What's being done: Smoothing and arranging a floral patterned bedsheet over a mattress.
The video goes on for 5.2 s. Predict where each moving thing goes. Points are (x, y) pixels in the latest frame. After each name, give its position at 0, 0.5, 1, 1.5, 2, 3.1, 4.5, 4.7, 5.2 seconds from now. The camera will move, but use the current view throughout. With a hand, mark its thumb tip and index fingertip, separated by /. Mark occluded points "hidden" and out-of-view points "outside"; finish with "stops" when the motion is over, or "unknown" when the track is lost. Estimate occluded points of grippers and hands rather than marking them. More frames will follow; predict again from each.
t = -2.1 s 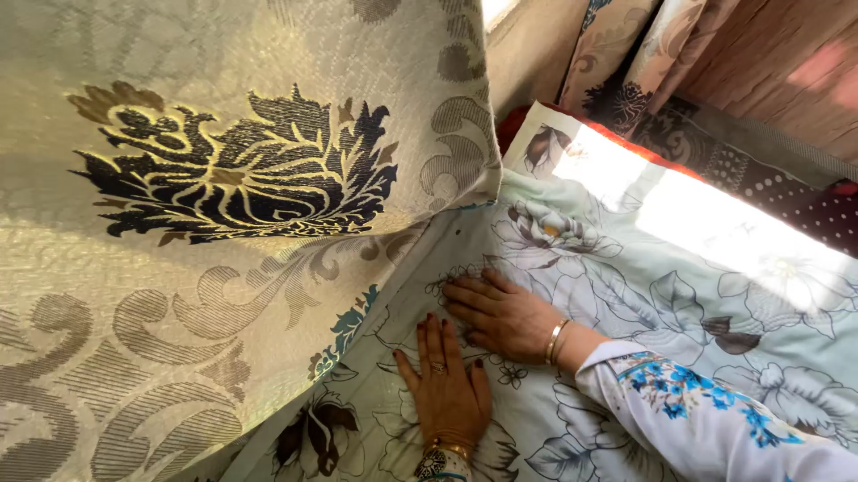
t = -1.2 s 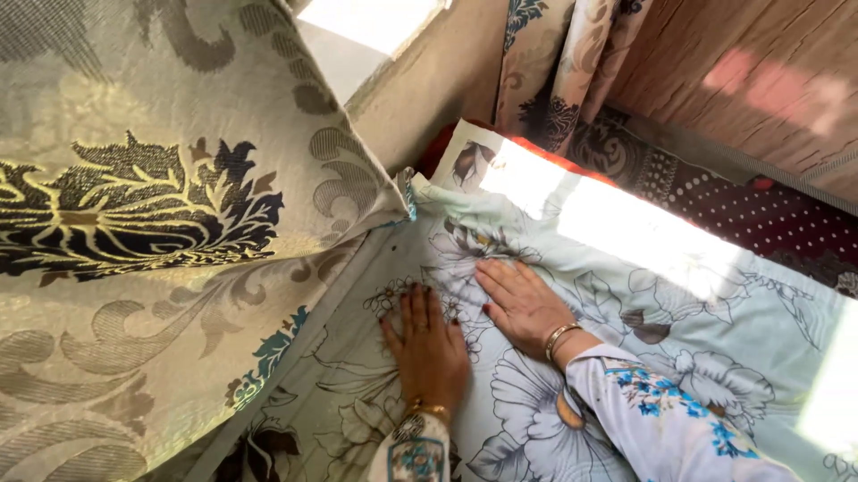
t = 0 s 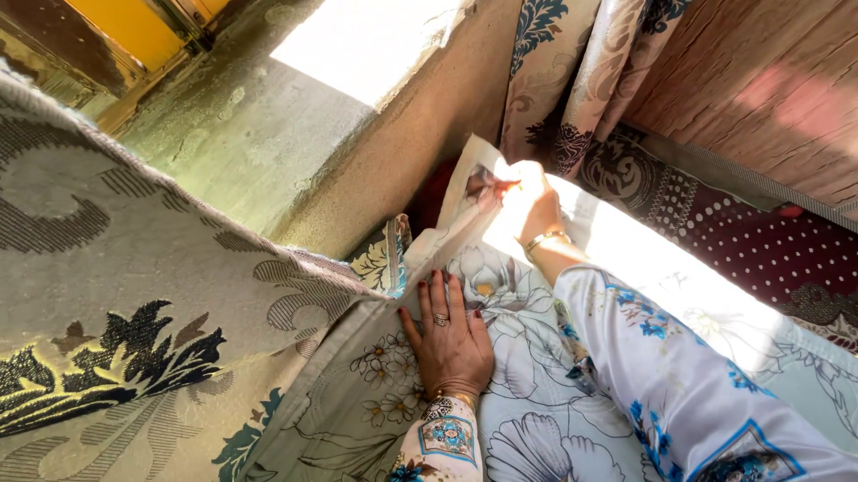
pale green floral bedsheet: (550, 361) (549, 360) (550, 353) (538, 326) (540, 335) (594, 360) (663, 453) (662, 456) (672, 467)
left hand: (474, 314)/(450, 276) (477, 314)/(443, 276) (477, 314)/(447, 277) (475, 314)/(445, 277) (478, 315)/(447, 276) (472, 314)/(446, 277) (590, 461)/(559, 406) stops
right hand: (510, 182)/(508, 173) (450, 266)/(442, 245) (451, 240)/(448, 213) (485, 265)/(491, 233) (508, 274)/(515, 238) (596, 455)/(591, 392) outside (767, 480)/(761, 421) outside/(776, 455)

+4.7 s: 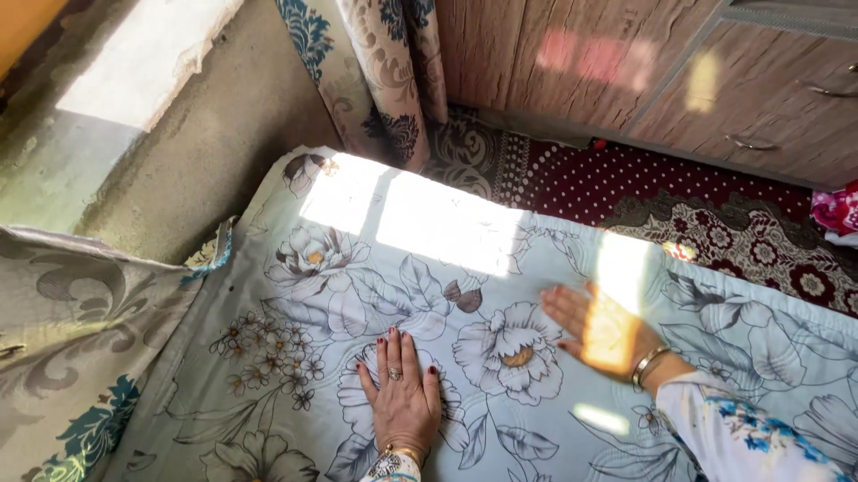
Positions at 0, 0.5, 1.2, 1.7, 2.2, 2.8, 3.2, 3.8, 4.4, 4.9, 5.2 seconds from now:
pale green floral bedsheet: (483, 348) (492, 354) (468, 354) (504, 391) (524, 399) (563, 430) (593, 439) outside (675, 462) (678, 414) (675, 404)
left hand: (430, 372)/(402, 338) (430, 373)/(402, 337) (416, 411)/(412, 365) (406, 406)/(408, 360) (407, 408)/(409, 364) (412, 404)/(413, 360) outside outside (644, 463)/(632, 408) (641, 433)/(624, 378) (642, 429)/(623, 374)
right hand: (561, 343)/(544, 300) (570, 361)/(558, 321) (520, 359)/(521, 309) (497, 398)/(526, 363) (565, 425)/(579, 382) outside/(623, 438) outside outside outside/(706, 451) (741, 367)/(733, 325) (691, 431)/(674, 389)

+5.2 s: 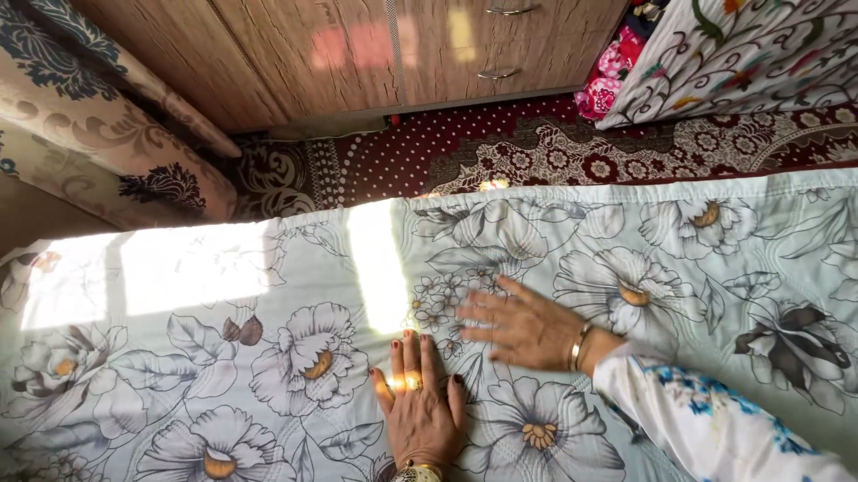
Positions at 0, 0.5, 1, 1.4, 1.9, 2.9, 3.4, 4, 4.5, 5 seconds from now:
pale green floral bedsheet: (469, 341) (480, 333) (502, 352) (534, 371) (602, 392) (691, 403) (713, 382) (777, 398) (759, 354) (777, 337)
left hand: (453, 378)/(418, 336) (448, 381)/(414, 338) (449, 383)/(417, 339) (450, 383)/(419, 337) (445, 376)/(416, 333) outside/(669, 372) outside/(662, 373) (656, 455)/(657, 385) (680, 399)/(701, 354) (677, 331)/(690, 297)
right hand: (488, 359)/(462, 328) (528, 453)/(498, 405) outside/(506, 426) (576, 436)/(573, 374) outside/(638, 421) (757, 473)/(774, 420) (796, 388)/(809, 344) (802, 394)/(813, 349) (724, 360)/(716, 317) (706, 365)/(692, 322)

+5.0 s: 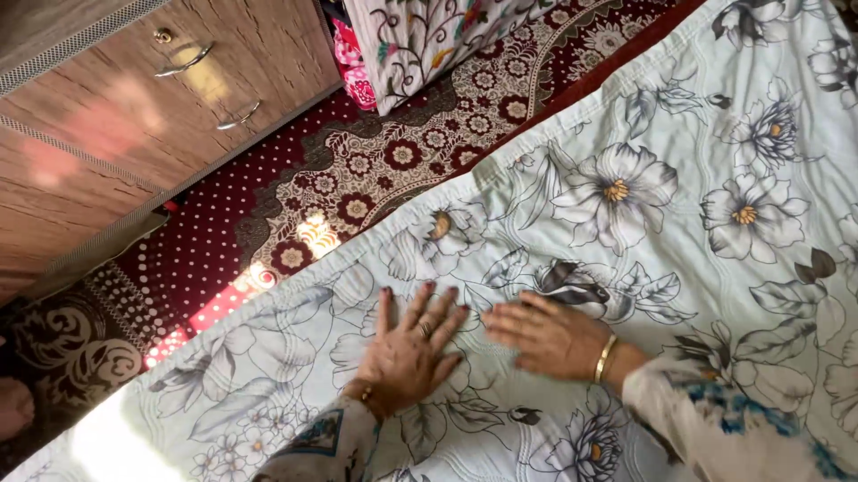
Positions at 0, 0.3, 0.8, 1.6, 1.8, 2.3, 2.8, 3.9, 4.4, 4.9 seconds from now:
pale green floral bedsheet: (550, 315) (562, 314) (588, 299) (626, 297) (628, 302) (646, 314) (681, 311) (733, 298) (775, 290) (738, 273)
left hand: (461, 363)/(469, 313) (437, 268)/(420, 221) (491, 268)/(485, 219) (547, 334)/(555, 285) (537, 308)/(545, 261) (535, 306)/(540, 258) (542, 299)/(548, 250) (639, 365)/(646, 299) (633, 364)/(642, 310) (646, 311)/(644, 283)
right hand: (512, 364)/(487, 327) (504, 192)/(514, 142) (540, 190)/(548, 143) (571, 390)/(560, 339) (647, 288)/(651, 255) (655, 370)/(654, 329) (620, 414)/(610, 362) (789, 330)/(809, 293) (797, 332)/(822, 295) (777, 332)/(801, 299)

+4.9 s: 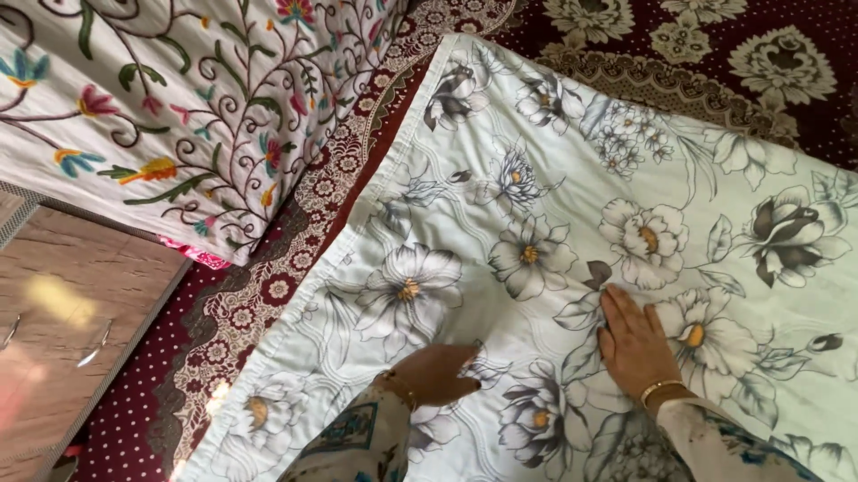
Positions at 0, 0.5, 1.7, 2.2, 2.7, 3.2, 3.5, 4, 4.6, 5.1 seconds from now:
pale green floral bedsheet: (543, 301) (498, 294) (468, 274) (478, 273) (498, 276) (522, 285) (531, 290) (527, 270) (531, 244) (539, 224)
left hand: (475, 382)/(473, 348) (384, 287)/(359, 250) (327, 270)/(301, 245) (337, 281)/(340, 243) (352, 268)/(345, 236) (347, 269)/(341, 234) (354, 270)/(342, 230) (438, 236)/(424, 201) (430, 236)/(414, 200) (431, 238)/(415, 201)
right hand: (602, 333)/(606, 296) (440, 253)/(436, 234) (369, 201)/(361, 184) (402, 362)/(371, 338) (451, 426)/(424, 386) (488, 445)/(471, 409) (533, 288)/(538, 249) (523, 247)/(524, 218) (457, 245)/(448, 227) (472, 202)/(466, 169)

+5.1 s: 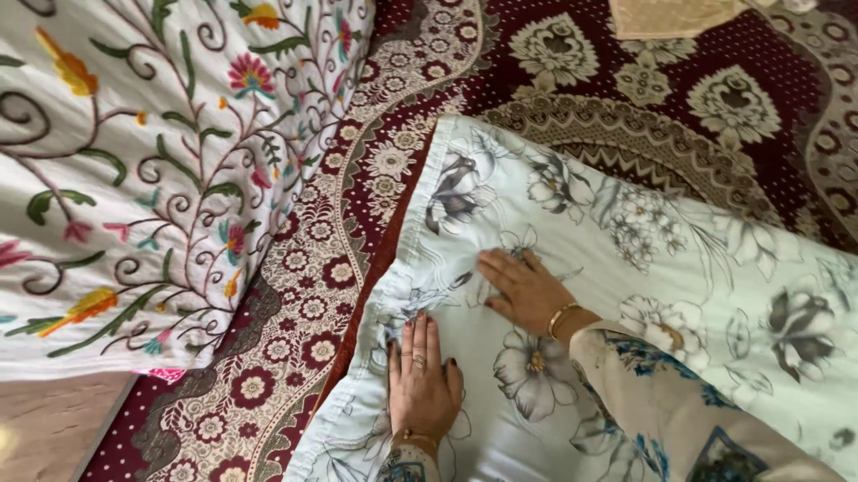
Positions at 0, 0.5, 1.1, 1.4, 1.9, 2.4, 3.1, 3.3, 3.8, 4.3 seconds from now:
pale green floral bedsheet: (570, 341) (516, 316) (514, 321) (510, 304) (511, 289) (523, 293) (569, 307) (572, 322) (607, 342) (603, 340)
left hand: (450, 363)/(426, 319) (446, 357)/(419, 319) (420, 283)/(371, 258) (445, 275)/(401, 252) (444, 279)/(401, 253) (441, 280)/(397, 255) (438, 278)/(394, 254) (432, 280)/(389, 256) (601, 346)/(585, 302) (576, 332)/(561, 292)
right hand: (487, 309)/(476, 269) (427, 205)/(412, 174) (419, 192)/(410, 178) (458, 249)/(436, 219) (441, 156)/(441, 122) (500, 190)/(495, 152) (598, 414)/(567, 369) (623, 272)/(615, 238) (662, 340)/(647, 301) (639, 395)/(610, 357)

